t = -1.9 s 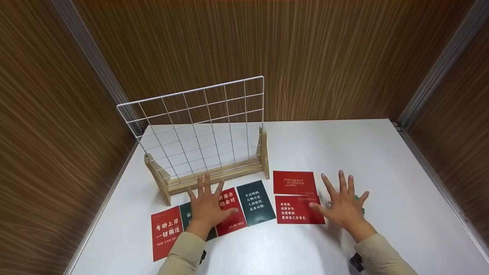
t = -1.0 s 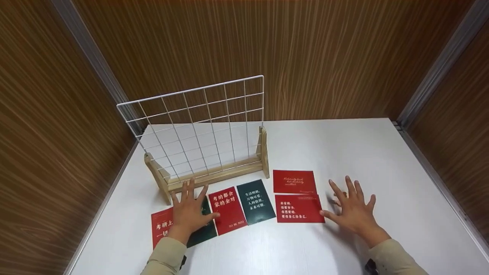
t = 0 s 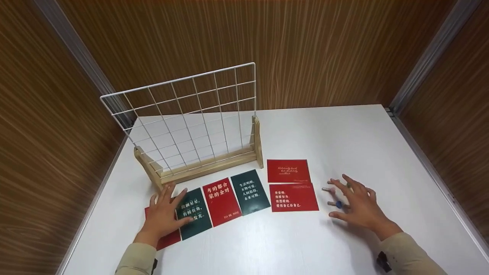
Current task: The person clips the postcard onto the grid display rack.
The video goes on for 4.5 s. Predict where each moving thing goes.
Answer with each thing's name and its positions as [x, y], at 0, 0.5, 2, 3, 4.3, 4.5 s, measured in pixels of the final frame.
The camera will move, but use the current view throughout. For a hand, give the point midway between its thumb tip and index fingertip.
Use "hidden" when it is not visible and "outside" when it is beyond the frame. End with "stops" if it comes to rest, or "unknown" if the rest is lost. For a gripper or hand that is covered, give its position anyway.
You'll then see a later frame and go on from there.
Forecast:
wooden clip with white heart: hidden hidden [351, 207] [352, 208] [345, 188] [344, 184]
left hand: [194, 202] [187, 207] [161, 209] [159, 209] [146, 206] [146, 204]
right hand: [333, 195] [342, 200] [355, 206] [357, 207] [350, 189] [349, 185]

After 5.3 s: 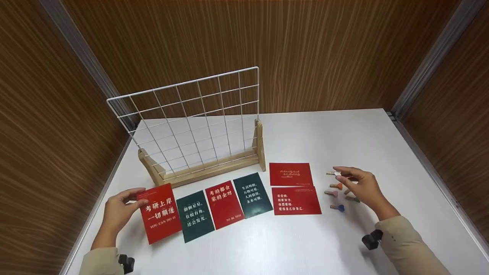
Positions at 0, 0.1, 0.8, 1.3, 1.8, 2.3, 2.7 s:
red postcard reading 考研上岸 一切顺遂: [160, 214] [161, 211] [180, 192] [192, 183] [207, 166] [215, 154] [221, 144]
wooden clip with white heart: [334, 173] [332, 171] [318, 156] [310, 152] [299, 146] [292, 142] [286, 138]
left hand: [151, 192] [152, 189] [171, 172] [183, 163] [199, 146] [208, 134] [214, 124]
right hand: [340, 172] [338, 170] [324, 154] [315, 150] [303, 143] [296, 138] [292, 134]

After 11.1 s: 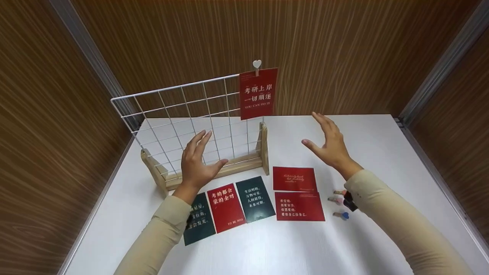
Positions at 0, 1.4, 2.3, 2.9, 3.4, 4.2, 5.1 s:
wooden clip with green heart: hidden [354, 196] [354, 196] [354, 196] [354, 197] [357, 191] [344, 172]
left hand: [224, 144] [189, 187] [184, 200] [185, 202] [187, 204] [186, 204] [184, 195]
right hand: [311, 126] [353, 171] [358, 190] [357, 193] [357, 195] [362, 189] [349, 170]

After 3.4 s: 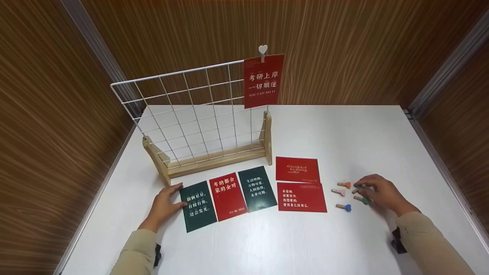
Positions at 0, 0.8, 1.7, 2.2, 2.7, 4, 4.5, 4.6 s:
dark green postcard reading 做颗星星: [199, 206] [198, 206] [196, 201] [199, 193] [204, 183] [225, 154] [224, 141] [224, 138]
wooden clip with green heart: [358, 189] [361, 183] [349, 164] [332, 152] [314, 144] [273, 130] [263, 121] [262, 120]
left hand: [189, 192] [188, 192] [186, 184] [189, 176] [193, 164] [213, 133] [213, 121] [213, 118]
right hand: [361, 188] [367, 181] [354, 162] [338, 148] [319, 141] [277, 128] [268, 119] [266, 117]

